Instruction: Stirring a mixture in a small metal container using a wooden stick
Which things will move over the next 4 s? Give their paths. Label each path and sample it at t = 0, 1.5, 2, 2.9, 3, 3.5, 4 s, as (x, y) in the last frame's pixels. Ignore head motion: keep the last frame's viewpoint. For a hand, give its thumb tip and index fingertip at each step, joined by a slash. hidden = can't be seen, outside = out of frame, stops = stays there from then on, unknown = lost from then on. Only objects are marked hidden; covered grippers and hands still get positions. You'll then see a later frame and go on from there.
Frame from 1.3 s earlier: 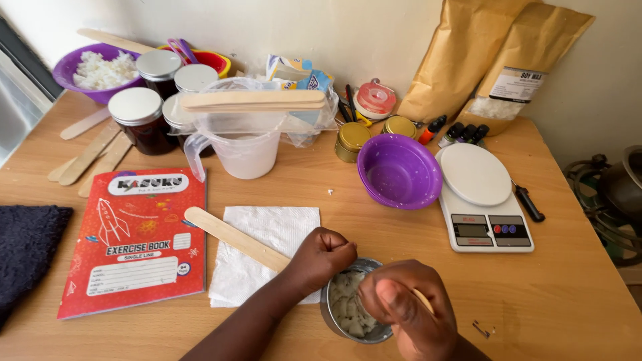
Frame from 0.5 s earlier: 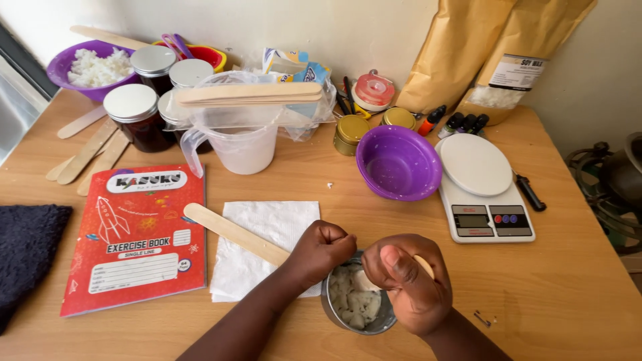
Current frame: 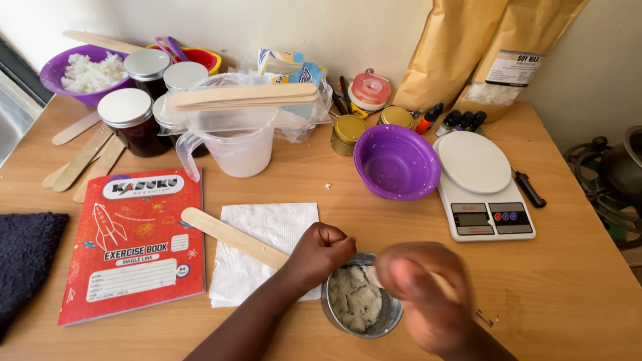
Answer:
small metal cup: (360, 296) (288, 175) stops
wooden stirring stick: (375, 276) (315, 144) stops
left hand: (354, 240)/(321, 252) (263, 183)/(266, 212) (254, 186)/(241, 188) (226, 218)/(216, 255) (229, 217)/(229, 222) (221, 215)/(214, 258) (241, 223)/(224, 267)
right hand: (399, 267)/(416, 294) (431, 202)/(430, 203) (432, 201)/(430, 205) (388, 220)/(384, 230) (392, 220)/(391, 217) (428, 208)/(417, 212) (459, 242)/(461, 263)

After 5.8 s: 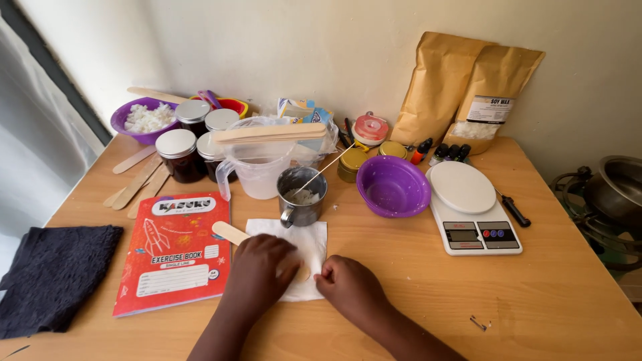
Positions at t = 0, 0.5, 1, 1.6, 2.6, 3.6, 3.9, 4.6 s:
white paper napkin: (301, 257) (378, 271) (490, 341) (449, 360) (499, 286) (389, 249) (441, 254) (373, 220)
wide flat wooden stick: (244, 240) (238, 255) (248, 262) stops
left hand: (296, 260)/(292, 250) (285, 267)/(280, 267) (444, 358)/(417, 318) (441, 353)/outside (350, 255)/(327, 279) (336, 247)/(317, 275) (328, 243)/(311, 274) (318, 238)/(308, 270)
right hand: (317, 278)/(328, 282) (418, 285)/(410, 280) outside/(490, 321) outside/(463, 360) (510, 300)/(502, 280) (405, 259)/(389, 245) (447, 256)/(440, 240) (333, 221)/(326, 196)

